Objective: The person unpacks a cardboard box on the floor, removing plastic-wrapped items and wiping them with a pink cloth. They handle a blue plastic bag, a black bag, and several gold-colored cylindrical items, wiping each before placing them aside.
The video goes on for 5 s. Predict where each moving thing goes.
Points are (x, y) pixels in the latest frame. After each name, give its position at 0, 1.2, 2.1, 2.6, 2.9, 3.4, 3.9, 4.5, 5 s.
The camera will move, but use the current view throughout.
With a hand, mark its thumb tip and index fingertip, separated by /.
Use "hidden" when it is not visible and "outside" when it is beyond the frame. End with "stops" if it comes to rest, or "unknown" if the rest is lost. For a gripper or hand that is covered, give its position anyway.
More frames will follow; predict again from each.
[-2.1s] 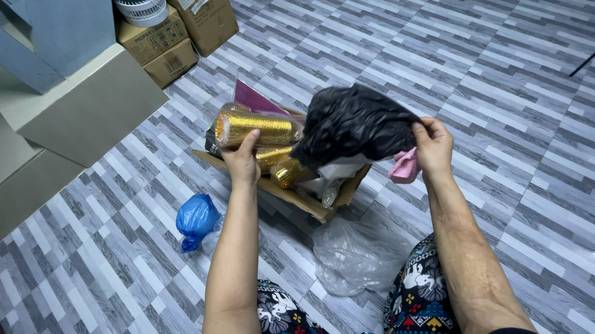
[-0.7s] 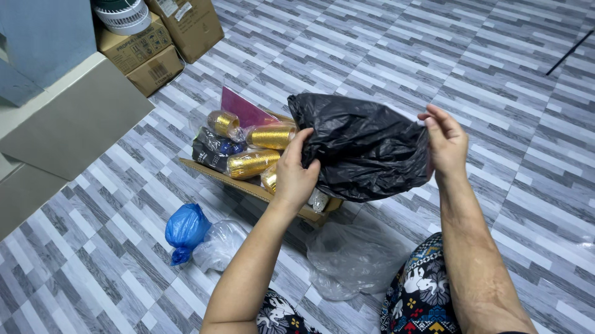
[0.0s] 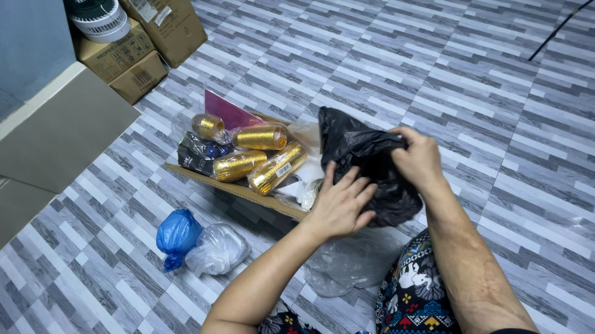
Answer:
black plastic bag: (370, 169) (369, 196) (368, 190) (368, 217) stops
pink cloth: hidden (444, 186) (400, 175) (359, 163) (353, 166) (365, 152) (302, 168) (344, 182) (289, 166)
wrapped gold cylinder with barcode: (277, 168) (277, 168) (277, 168) (277, 168) (282, 164) (293, 164) (305, 218) (326, 216) (287, 205)
left hand: (367, 213)/(371, 188) (345, 228)/(340, 210) (389, 212)/(378, 188) (320, 179)/(309, 153) (280, 185)/(269, 154) (301, 180)/(283, 166) (300, 182)/(317, 178) (332, 218)/(326, 184) (276, 178)/(287, 162)
right hand: (398, 146)/(390, 129) (425, 151)/(436, 132) (397, 136)/(395, 134) (358, 152)/(357, 153) (362, 144)/(361, 144) (387, 125)/(382, 147) (300, 206)/(283, 196) (325, 161)/(323, 162) (299, 200)/(293, 174)

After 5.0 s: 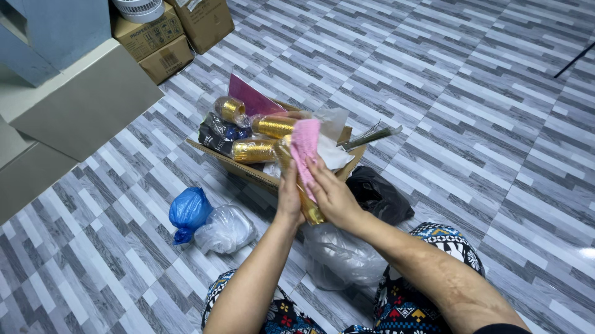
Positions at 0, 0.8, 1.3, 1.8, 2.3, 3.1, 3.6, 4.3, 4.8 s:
pink cloth: (306, 150) (307, 166) (309, 167) (333, 183) (302, 185) (317, 179) (344, 163) (313, 173) (322, 202)
wrapped gold cylinder with barcode: (302, 186) hidden hidden (303, 177) (273, 167) (300, 171) (329, 190) (293, 169) (283, 173)
left hand: (292, 161)/(304, 147) (294, 162)/(313, 153) (300, 170)/(316, 156) (284, 166)/(305, 155) (255, 160)/(276, 148) (302, 168)/(296, 153) (305, 170)/(326, 169) (294, 171)/(301, 156) (275, 175)/(261, 149)
right hand: (312, 184)/(309, 159) (305, 191)/(309, 186) (306, 187)/(308, 181) (329, 169)/(322, 156) (298, 216)/(300, 175) (317, 175)/(316, 145) (354, 147)/(330, 155) (312, 187)/(310, 159) (327, 162)/(305, 169)

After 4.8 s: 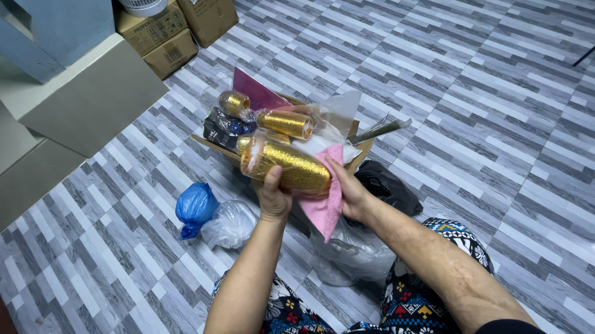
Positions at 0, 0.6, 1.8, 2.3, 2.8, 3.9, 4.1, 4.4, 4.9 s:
pink cloth: (326, 197) (363, 158) (330, 157) (348, 163) (379, 126) (365, 133) (371, 144) (370, 145) (345, 154)
wrapped gold cylinder with barcode: (286, 167) (317, 159) (311, 174) (314, 163) (323, 160) (336, 170) (335, 164) (332, 157) (294, 158)
left hand: (278, 169)/(264, 143) (285, 157)/(282, 143) (331, 185)/(305, 153) (315, 180)/(285, 143) (305, 166)/(297, 155) (328, 191)/(314, 157) (322, 189)/(307, 152) (316, 184)/(298, 148) (270, 152)/(273, 143)
right hand: (331, 156)/(309, 163) (377, 132)/(350, 134) (327, 168)/(321, 153) (349, 137)/(330, 145) (366, 130)/(358, 130) (361, 133)/(353, 144) (378, 120)/(353, 134) (381, 118)/(352, 126) (347, 148)/(347, 138)

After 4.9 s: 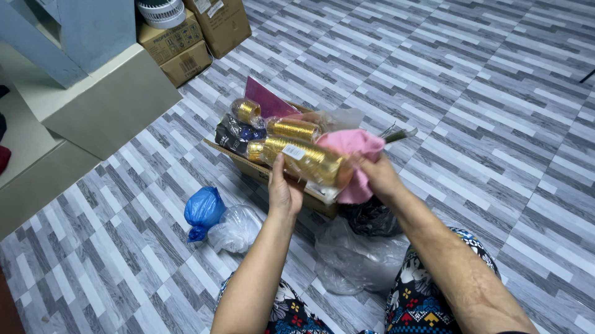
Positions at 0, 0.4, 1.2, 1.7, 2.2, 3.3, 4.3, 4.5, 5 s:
pink cloth: (353, 160) (318, 169) (349, 160) (344, 151) (319, 173) (350, 165) (339, 168) (344, 182) (343, 176)
wrapped gold cylinder with barcode: (303, 161) (322, 192) (321, 177) (331, 177) (335, 158) (324, 169) (325, 190) (312, 180) (298, 165)
left hand: (280, 155)/(283, 147) (305, 167)/(328, 164) (333, 174)/(309, 145) (342, 193)/(319, 152) (338, 193)/(334, 175) (337, 179)/(308, 149) (314, 168)/(316, 156) (314, 172)/(299, 153) (304, 168)/(263, 134)
right hand: (356, 154)/(356, 144) (319, 189)/(319, 154) (344, 167)/(331, 162) (346, 161)/(340, 169) (319, 198)/(311, 179) (349, 160)/(340, 156) (335, 170)/(327, 174) (341, 167)/(329, 164) (336, 160)/(318, 164)

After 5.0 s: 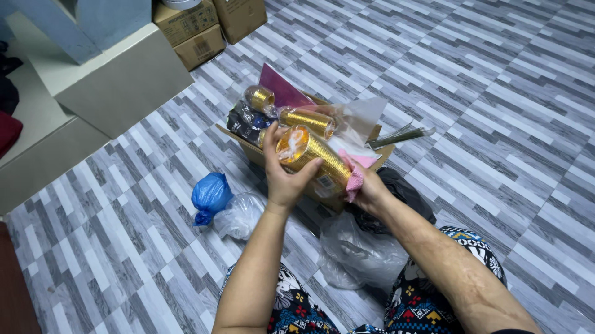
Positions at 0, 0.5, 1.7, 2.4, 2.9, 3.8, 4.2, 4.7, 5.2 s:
pink cloth: (355, 173) (339, 171) (326, 176) (336, 164) (347, 154) (327, 145) (362, 144) (354, 159) (324, 161)
wrapped gold cylinder with barcode: (314, 158) (246, 165) (242, 173) stops
wrapped gold cylinder: (265, 138) (265, 138) (265, 138) (281, 130) (283, 135) (330, 179) (349, 169) (336, 161) (321, 147)
left hand: (319, 161)/(279, 124) (249, 166)/(223, 141) (254, 182)/(234, 164) (292, 143)/(291, 120) (292, 142)/(289, 126) (318, 150)/(325, 144) (359, 169)/(329, 148) (341, 154)/(312, 140) (310, 147)/(323, 146)
right hand: (349, 156)/(330, 159) (337, 165)/(329, 173) (323, 175)/(320, 188) (339, 158)/(335, 172) (354, 147)/(346, 154) (325, 163)/(323, 141) (366, 139)/(348, 146) (351, 155)/(338, 163) (331, 182)/(319, 163)

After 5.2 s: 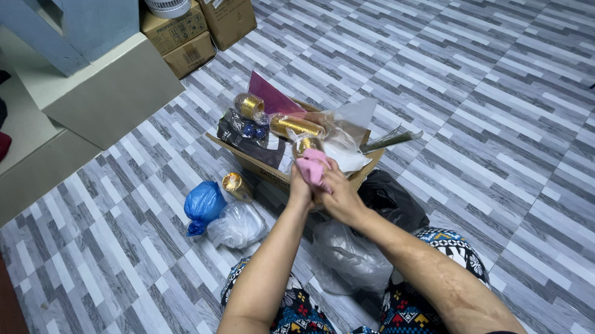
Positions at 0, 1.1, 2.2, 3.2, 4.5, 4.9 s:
pink cloth: (313, 168) (347, 163) (330, 171) (359, 193) (336, 155) (319, 165)
wrapped gold cylinder: (309, 156) (318, 171) (311, 171) (334, 174) (318, 167) hidden
left hand: (300, 154)/(313, 153) (301, 161)/(309, 152) (302, 155)/(322, 154) (351, 188)/(314, 150) (327, 185)/(310, 145) (329, 184)/(324, 167)
right hand: (321, 188)/(308, 171) (331, 168)/(328, 154) (325, 184)/(318, 167) (350, 155)/(327, 163) (336, 166)/(327, 160) (318, 189)/(322, 170)

